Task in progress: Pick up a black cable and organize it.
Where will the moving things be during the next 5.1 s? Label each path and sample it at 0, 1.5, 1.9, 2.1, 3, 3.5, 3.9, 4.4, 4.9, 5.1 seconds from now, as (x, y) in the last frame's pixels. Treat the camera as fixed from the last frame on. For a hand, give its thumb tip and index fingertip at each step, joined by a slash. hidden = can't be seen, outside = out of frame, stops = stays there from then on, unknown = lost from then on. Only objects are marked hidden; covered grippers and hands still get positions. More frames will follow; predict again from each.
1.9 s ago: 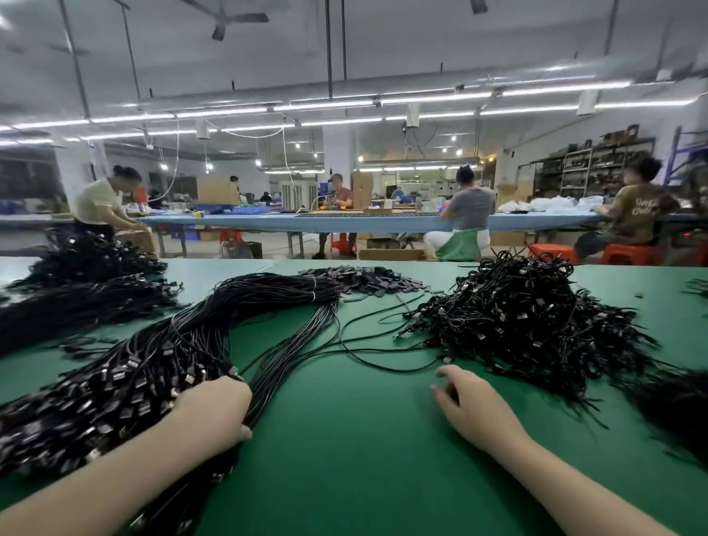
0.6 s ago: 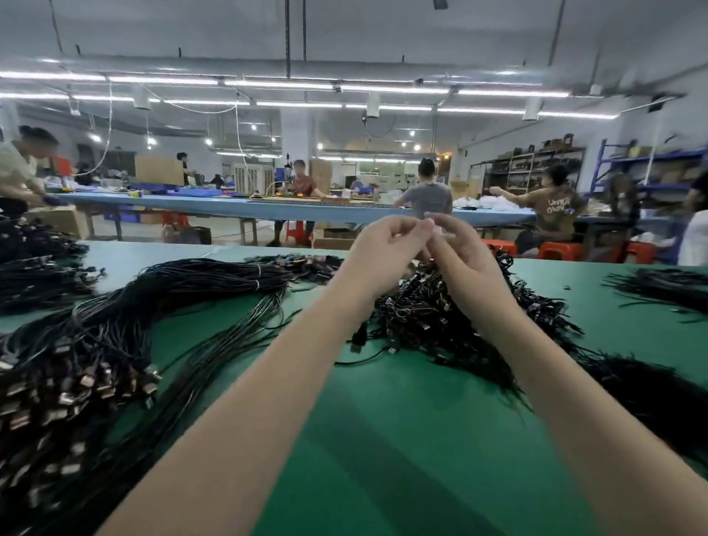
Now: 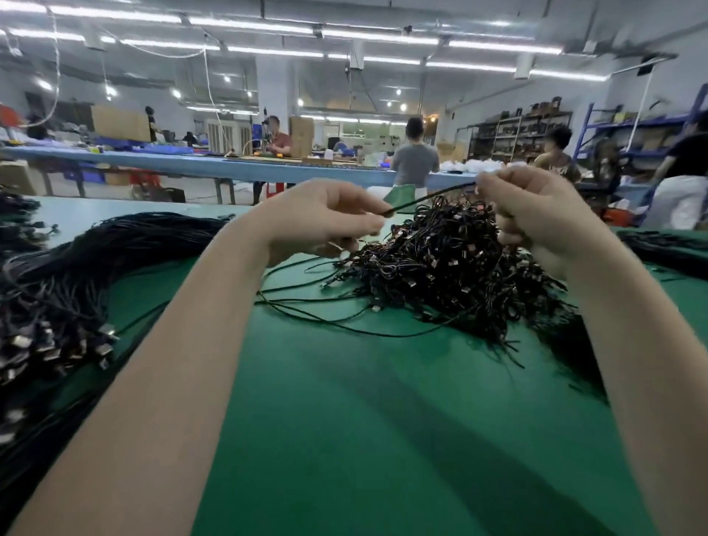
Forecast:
black USB cable: (426, 197) (351, 234) (350, 300) (343, 257) (330, 226) (321, 246) (338, 225) (358, 250) stops
left hand: (383, 228)/(391, 219) (338, 173)/(391, 198) (392, 255)/(412, 327) (348, 200)/(388, 238) (343, 168)/(381, 205) (339, 199)/(374, 248) (359, 164)/(382, 190) (391, 205)/(393, 238) (378, 203)/(387, 237) (383, 210)/(392, 247)
right hand: (474, 176)/(479, 194) (366, 252)/(345, 274) (380, 257)/(400, 292) (363, 242)/(356, 270) (355, 266)/(342, 288) (377, 241)/(362, 261) (353, 275)/(339, 278) (363, 254)/(362, 261) (369, 246)/(344, 257) (352, 259)/(342, 264)

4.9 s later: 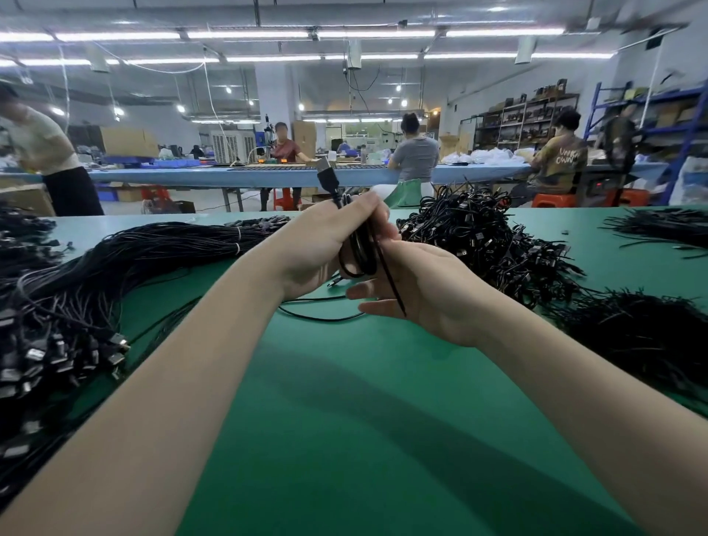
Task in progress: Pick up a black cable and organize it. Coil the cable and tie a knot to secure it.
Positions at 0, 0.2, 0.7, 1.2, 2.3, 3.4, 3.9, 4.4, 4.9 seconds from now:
black USB cable: (358, 243) (362, 243) (379, 258) (376, 283) (392, 312) (368, 308) (366, 308) (352, 299) (375, 319)
black twist tie: hidden hidden hidden hidden hidden hidden (565, 284) (380, 297) (375, 329)
left hand: (376, 193)/(388, 227) (383, 200)/(394, 238) (394, 210)/(403, 248) (390, 248)/(397, 281) (386, 319)/(372, 331) (370, 315)/(365, 334) (368, 312)/(365, 336) (358, 303)/(349, 326) (376, 321)/(357, 332)
right hand: (371, 239)/(346, 251) (354, 253)/(345, 259) (353, 271)/(350, 275) (364, 295)/(365, 289) (534, 305)/(528, 279) (581, 322)/(583, 316) (565, 284)/(576, 287) (396, 303)/(387, 297) (388, 329)/(383, 325)

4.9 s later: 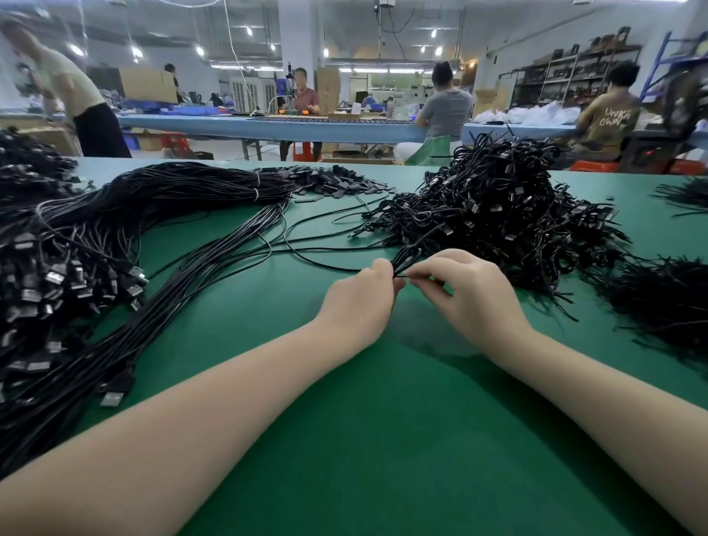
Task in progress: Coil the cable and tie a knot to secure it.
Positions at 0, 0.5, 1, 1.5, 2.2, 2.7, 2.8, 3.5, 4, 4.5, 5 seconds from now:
black USB cable: (399, 267) (451, 307) (411, 252) (416, 253) (424, 270) (422, 277) (426, 273) (409, 288) (420, 269) (415, 275) (421, 269)
black twist tie: (400, 277) (443, 291) (416, 268) (418, 268) (428, 264) (427, 261) (428, 262) (418, 265) (427, 260) (425, 260) (432, 253)
left hand: (401, 271)/(380, 281) (433, 302)/(421, 297) (412, 257)/(413, 255) (411, 258)/(414, 257) (414, 256)/(444, 257) (414, 282)/(434, 249) (425, 277)/(431, 251) (414, 256)/(407, 249) (424, 270)/(424, 256) (406, 277)/(427, 252) (421, 270)/(422, 262)
right hand: (414, 278)/(409, 274) (439, 286)/(449, 269) (419, 265)/(427, 260) (414, 270)/(417, 278) (439, 267)/(436, 271) (441, 267)/(436, 263) (441, 270)/(433, 263) (433, 266)/(434, 269) (440, 262)/(435, 262) (440, 264)/(437, 260) (440, 256)/(436, 255)

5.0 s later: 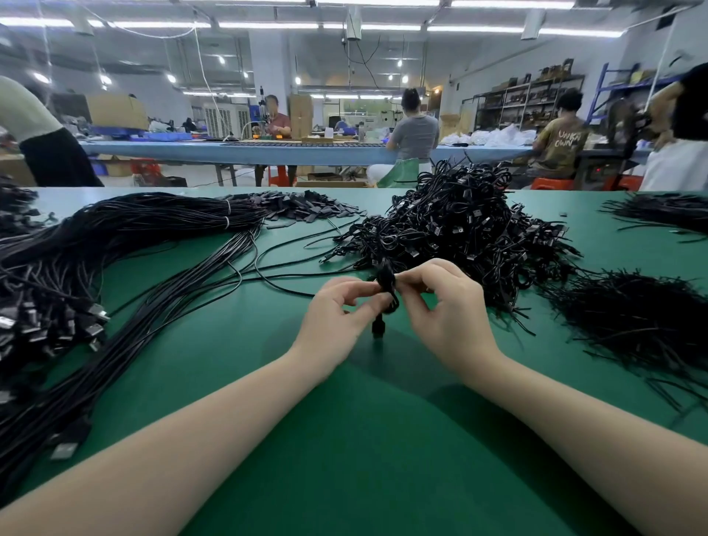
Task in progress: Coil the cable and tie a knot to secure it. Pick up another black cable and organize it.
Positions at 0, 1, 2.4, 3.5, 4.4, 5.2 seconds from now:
black USB cable: hidden hidden hidden hidden (181, 238) (459, 204)
left hand: (385, 295)/(386, 287) (357, 283)/(378, 295) (363, 288)/(382, 301) (368, 290)/(385, 305) (175, 236)/(167, 269) (453, 214)/(453, 210)
right hand: (401, 281)/(398, 281) (462, 296)/(465, 283) (370, 261)/(349, 243) (439, 261)/(408, 245) (377, 310)/(369, 308) (473, 190)/(488, 219)

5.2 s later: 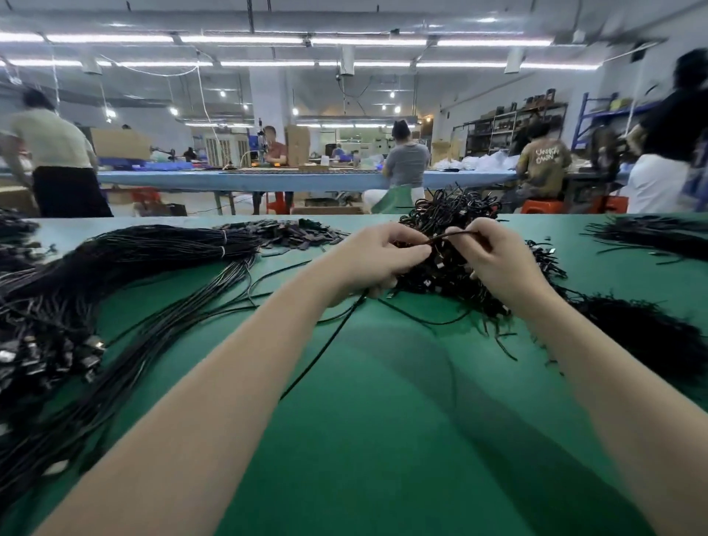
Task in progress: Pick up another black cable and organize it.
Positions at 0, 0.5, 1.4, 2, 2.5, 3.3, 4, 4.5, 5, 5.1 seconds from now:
black USB cable: (434, 238) (358, 256) (315, 270) (322, 214) (323, 257) (314, 218) (348, 272) (349, 272) (388, 279) (387, 277)
left hand: (428, 248)/(429, 244) (358, 256)/(360, 256) (306, 163)/(303, 178) (305, 165)/(351, 187) (345, 223)/(365, 266) (306, 162)/(350, 178) (345, 233)/(351, 255) (351, 229)/(366, 248) (385, 274)/(396, 293) (378, 283)/(378, 270)
right hand: (447, 225)/(462, 250) (332, 270)/(352, 279) (318, 279)/(306, 301) (341, 221)/(331, 241) (363, 216)/(356, 250) (324, 250)/(315, 277) (355, 265)/(351, 276) (345, 259)/(337, 279) (392, 301)/(392, 305) (395, 295)/(400, 306)

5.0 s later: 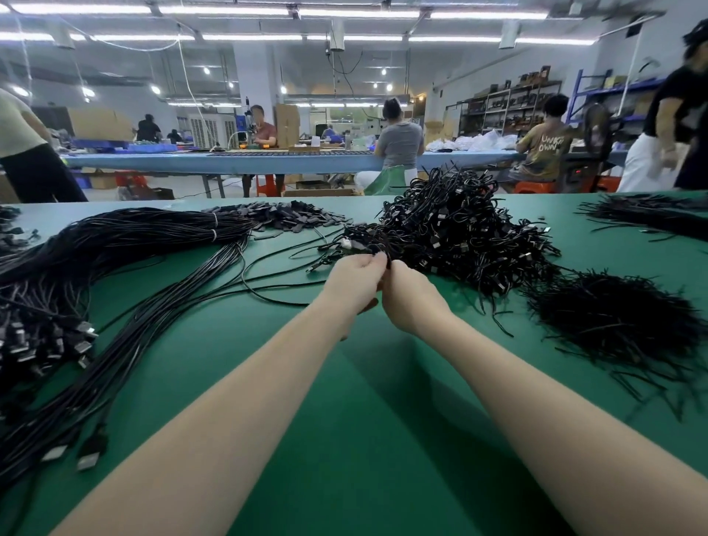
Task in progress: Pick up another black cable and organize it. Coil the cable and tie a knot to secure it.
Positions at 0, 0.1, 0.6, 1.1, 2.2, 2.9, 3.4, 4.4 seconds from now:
black USB cable: (385, 259) (384, 257) (403, 303) (360, 288) (377, 298) (364, 295) (417, 330) (367, 277)
black twist tie: hidden hidden hidden (492, 320) (380, 279) (359, 294) (407, 318) (367, 295)
left hand: (382, 254)/(393, 272) (376, 263)/(375, 250) (376, 329)/(374, 326) (353, 290)/(344, 312) (376, 303)/(366, 323) (355, 304)/(354, 299) (400, 326)/(393, 316) (358, 281)/(363, 294)
right hand: (389, 281)/(389, 285) (393, 275)/(398, 286) (414, 292)/(410, 279) (499, 319)/(514, 328) (382, 280)/(383, 278) (370, 297)/(357, 290) (408, 317)/(412, 302) (368, 294)/(370, 296)

